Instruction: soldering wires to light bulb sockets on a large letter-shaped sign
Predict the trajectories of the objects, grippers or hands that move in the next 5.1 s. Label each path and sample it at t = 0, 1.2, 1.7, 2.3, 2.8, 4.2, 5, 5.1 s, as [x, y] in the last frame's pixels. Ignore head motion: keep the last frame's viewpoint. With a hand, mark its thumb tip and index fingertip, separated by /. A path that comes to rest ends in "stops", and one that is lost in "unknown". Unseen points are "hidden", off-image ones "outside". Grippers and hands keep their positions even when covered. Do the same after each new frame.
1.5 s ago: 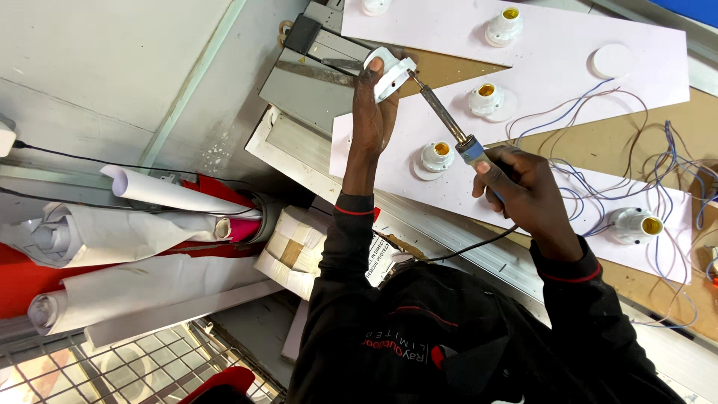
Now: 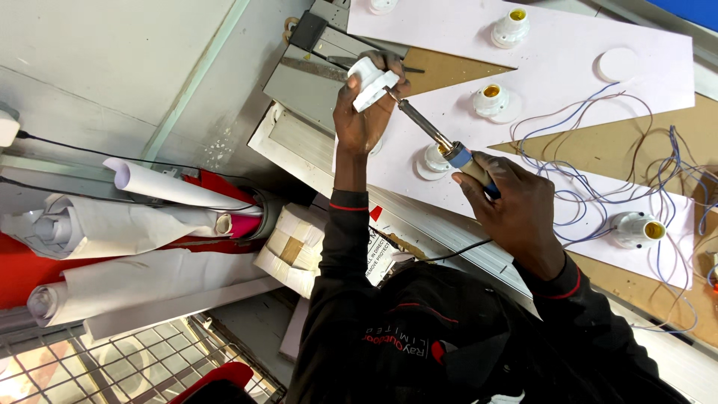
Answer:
blue-handled soldering iron: [451, 149] [456, 139] [456, 149] [445, 170] [485, 190] [569, 195] [567, 195] [562, 205]
white bulb socket: [371, 83] [381, 73] [385, 83] [375, 114] [442, 127] [547, 125] [608, 169] [588, 178]
left hand: [356, 79]/[380, 68] [377, 71]/[387, 60] [383, 73]/[396, 62] [376, 90]/[385, 79] [423, 92]/[435, 85] [480, 88]/[481, 80] [521, 116]/[522, 102] [512, 125]/[508, 110]
right hand: [458, 177]/[475, 155] [458, 166]/[477, 159] [463, 167]/[468, 186] [451, 187]/[458, 206] [504, 204]/[471, 220] [573, 221]/[556, 220] [559, 221]/[576, 212] [560, 229]/[567, 234]

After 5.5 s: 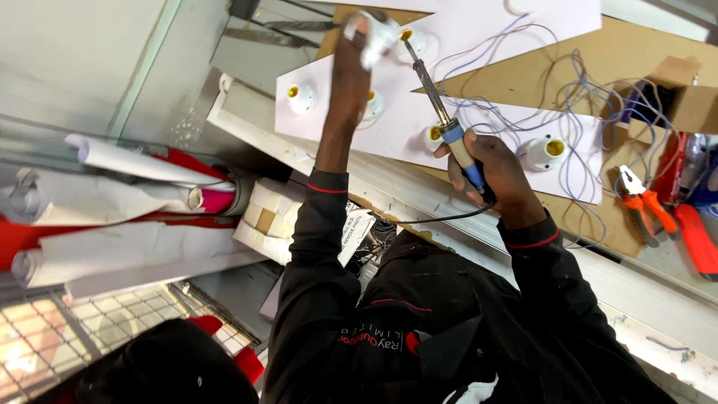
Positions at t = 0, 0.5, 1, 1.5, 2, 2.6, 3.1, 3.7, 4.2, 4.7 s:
blue-handled soldering iron: [449, 127] [575, 66] [564, 66] [558, 62] [518, 52] [491, 49] [434, 26] [404, 51] [455, 34] [622, 92]
white bulb socket: [372, 37] outside [522, 0] outside outside stops
dark metal file: [302, 26] [302, 26] [302, 26] [302, 26] [302, 26] [327, 9] [391, 26] [423, 25] [574, 80] [707, 260]
left hand: [361, 19]/[384, 24] outside [531, 24]/outside [531, 33]/outside [360, 24]/[363, 17] [323, 33]/[330, 15] [368, 75]/[376, 68] [420, 103]/[415, 90] [467, 83]/[471, 76] [610, 141]/[617, 139]
right hand: [469, 133]/[439, 156] [574, 81]/[541, 86] [567, 79]/[534, 88] [557, 80]/[529, 87] [519, 71]/[494, 80] [488, 68]/[472, 80] [429, 58]/[411, 43] [417, 72]/[411, 72] [544, 107]/[599, 74] outside

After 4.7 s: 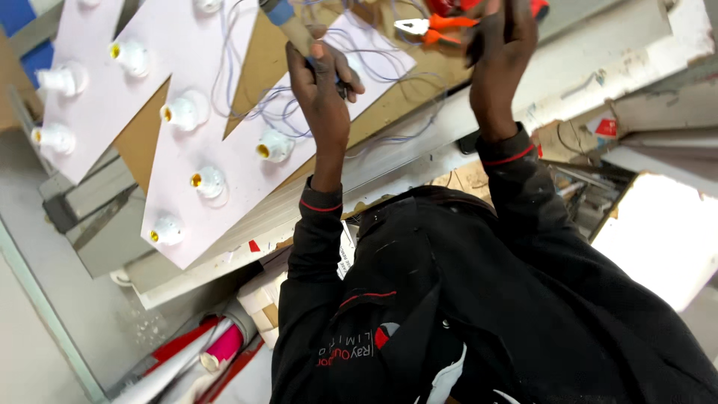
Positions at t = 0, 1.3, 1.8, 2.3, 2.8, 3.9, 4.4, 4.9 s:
blue-handled soldering iron: [278, 11] [211, 125] [189, 131] [152, 71] [152, 67] [158, 198] [156, 212] [160, 215]
white bulb socket: [183, 112] hidden hidden [192, 106] [167, 112] [28, 263] [39, 280] [47, 278]
left hand: [317, 49]/[328, 35] [250, 126]/[242, 120] [163, 177]/[161, 166] [224, 111]/[181, 99] [199, 119]/[153, 105] [41, 270]/[37, 245] [53, 286]/[45, 268] [67, 278]/[43, 265]
right hand: [491, 8]/[480, 13] [259, 153]/[240, 137] [175, 145]/[208, 148] [168, 101]/[193, 109] [168, 97]/[191, 104] [183, 202]/[172, 185] [182, 212]/[165, 196] [190, 212]/[168, 199]

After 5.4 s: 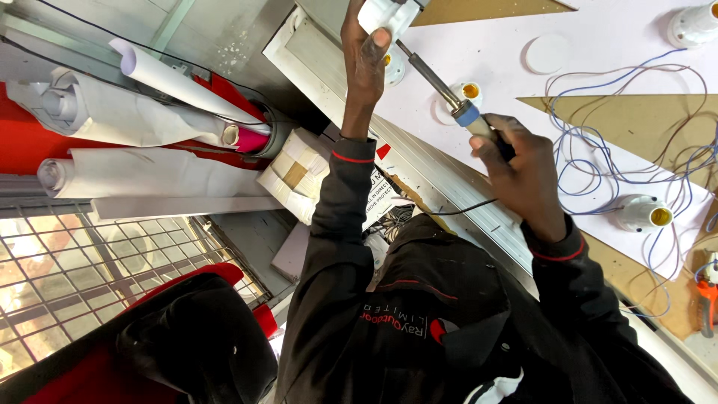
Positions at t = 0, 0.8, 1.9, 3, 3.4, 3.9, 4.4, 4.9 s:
blue-handled soldering iron: [460, 108] [455, 114] [457, 156] [455, 168] [472, 167] [507, 162] [556, 152] [547, 155]
white bulb socket: [387, 16] [398, 13] [347, 58] [381, 96] [399, 87] [446, 73] [501, 39] [489, 48]
left hand: [380, 42]/outside [398, 39]/outside [316, 45]/[351, 31] [357, 86]/[391, 73] [387, 80]/[405, 65] [454, 71]/[449, 54] [512, 40]/[504, 25] [500, 49]/[490, 38]
right hand: [475, 139]/[473, 126] [478, 132]/[455, 140] [464, 189]/[471, 172] [466, 204]/[473, 171] [482, 202]/[485, 179] [508, 196]/[524, 170] [565, 189]/[550, 201] [550, 191]/[546, 170]

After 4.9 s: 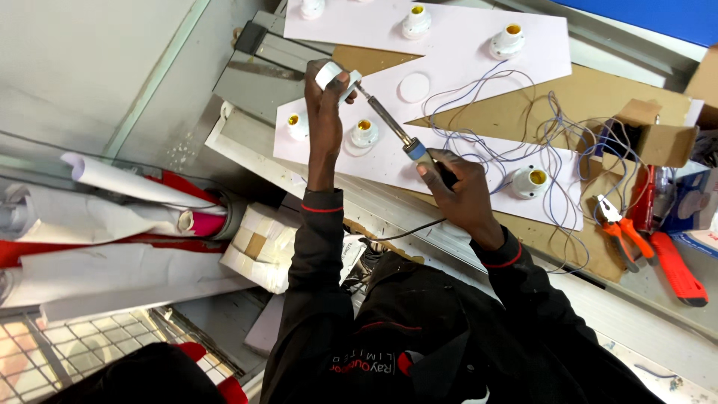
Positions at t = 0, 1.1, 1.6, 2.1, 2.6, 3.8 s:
blue-handled soldering iron: [409, 144] [409, 149] [407, 149] [404, 155] [403, 149] [388, 146]
white bulb socket: [338, 81] [337, 91] [333, 98] [337, 101] [336, 101] [325, 106]
left hand: [343, 79]/[338, 75] [343, 87]/[339, 86] [339, 94]/[335, 93] [342, 98]/[340, 95] [341, 97]/[338, 95] [321, 91]/[324, 94]
right hand: [420, 168]/[418, 157] [426, 160]/[414, 171] [413, 169]/[426, 162] [421, 163]/[408, 177] [411, 170]/[417, 169] [396, 166]/[408, 171]

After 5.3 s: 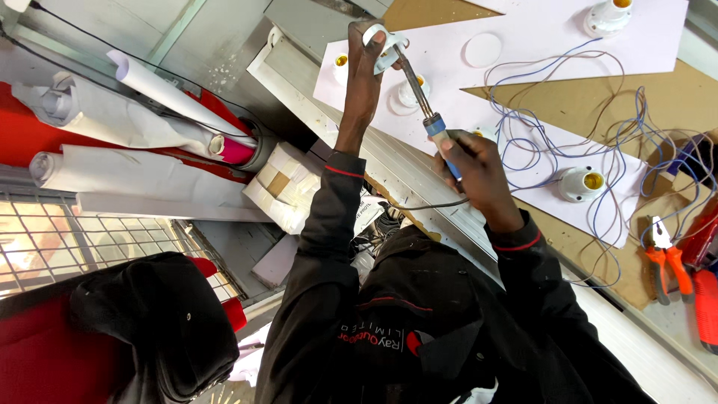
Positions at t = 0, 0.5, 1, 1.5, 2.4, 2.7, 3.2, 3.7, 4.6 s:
blue-handled soldering iron: [432, 119] [444, 118] [475, 106] [533, 102] [551, 104] [551, 104] [534, 113] [534, 114] [523, 118]
white bulb socket: [384, 47] [393, 47] [396, 48] [452, 36] [486, 44] [493, 42] [479, 51] stops
left hand: [382, 37]/[379, 36] [389, 38]/[388, 32] [384, 32]/[404, 32] [462, 28]/[457, 18] [491, 69]/[488, 26] [493, 68]/[489, 28] [483, 69]/[482, 38] [476, 72]/[467, 23] [364, 85]/[326, 55]
right hand: [442, 139]/[433, 149] [448, 141]/[457, 160] [474, 133]/[483, 143] [524, 121]/[516, 119] [542, 122]/[533, 127] [543, 123]/[534, 127] [530, 130]/[522, 136] [528, 132]/[520, 141] [520, 134]/[513, 146]

